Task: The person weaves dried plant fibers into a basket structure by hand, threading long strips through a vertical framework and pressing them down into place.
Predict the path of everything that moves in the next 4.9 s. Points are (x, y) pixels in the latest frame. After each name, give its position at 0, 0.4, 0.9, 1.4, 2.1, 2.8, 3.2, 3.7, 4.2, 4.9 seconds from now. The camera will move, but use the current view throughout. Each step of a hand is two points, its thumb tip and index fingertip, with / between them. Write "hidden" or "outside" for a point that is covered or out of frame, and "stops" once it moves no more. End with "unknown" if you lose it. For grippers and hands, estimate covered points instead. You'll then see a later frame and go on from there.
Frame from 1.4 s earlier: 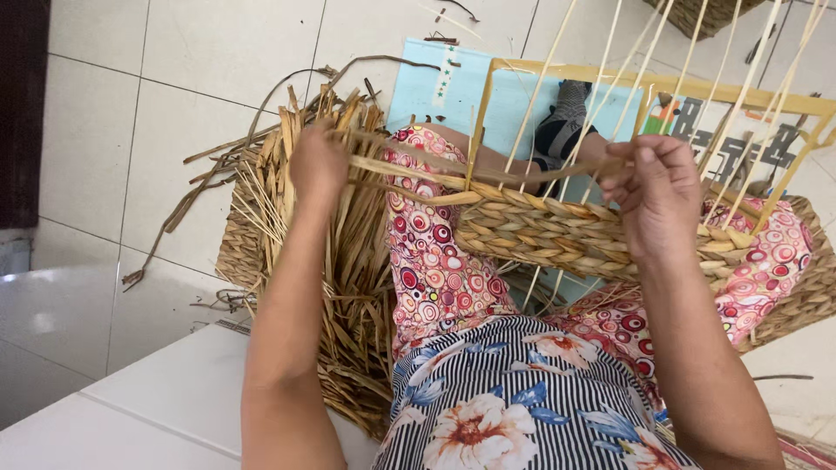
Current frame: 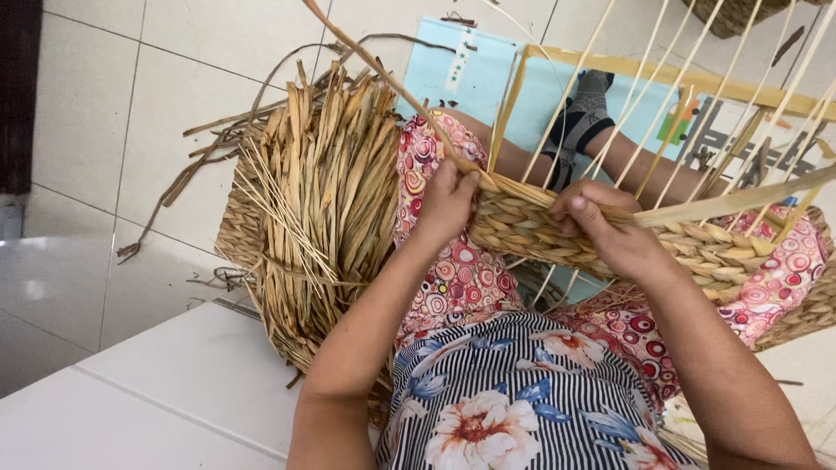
long dried fiber strip: (699, 209) (663, 299) (683, 234) (667, 250) (653, 279) (548, 293) (554, 299) (555, 296) (558, 293) (724, 193)
long dried fiber strip: (379, 72) (476, 116) (485, 123) (491, 123) (576, 110) (699, 92) (684, 157) (696, 164) (716, 266) hidden
left hand: (476, 172)/(475, 166) (479, 164)/(474, 158) (484, 166)/(487, 159) (484, 167)/(486, 151) (507, 188)/(507, 181) (511, 184)/(511, 181) (518, 182)/(519, 180) (521, 191)/(520, 186) (516, 176)/(508, 176) (540, 192)/(551, 184)
right hand: (571, 199)/(557, 213) (519, 249)/(511, 229) (514, 164)/(499, 147) (502, 185)/(495, 175) (571, 302)/(559, 284) (589, 176)/(564, 187) (670, 209)/(734, 132) (721, 210)/(806, 140) (584, 233)/(591, 225) (617, 188)/(619, 180)

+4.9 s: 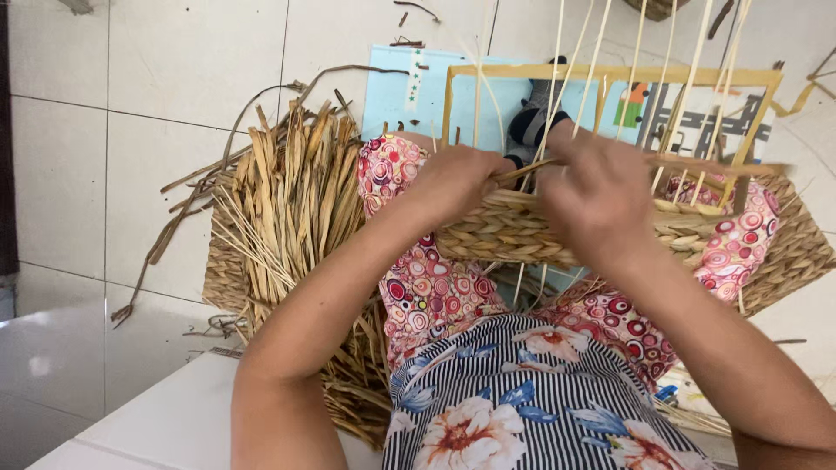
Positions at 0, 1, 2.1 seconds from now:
long dried fiber strip: (660, 161) (657, 127) hidden
long dried fiber strip: hidden (533, 225) (619, 129)
right hand: (557, 173)/(556, 164) (559, 199)/(556, 162) (546, 153)/(550, 167)

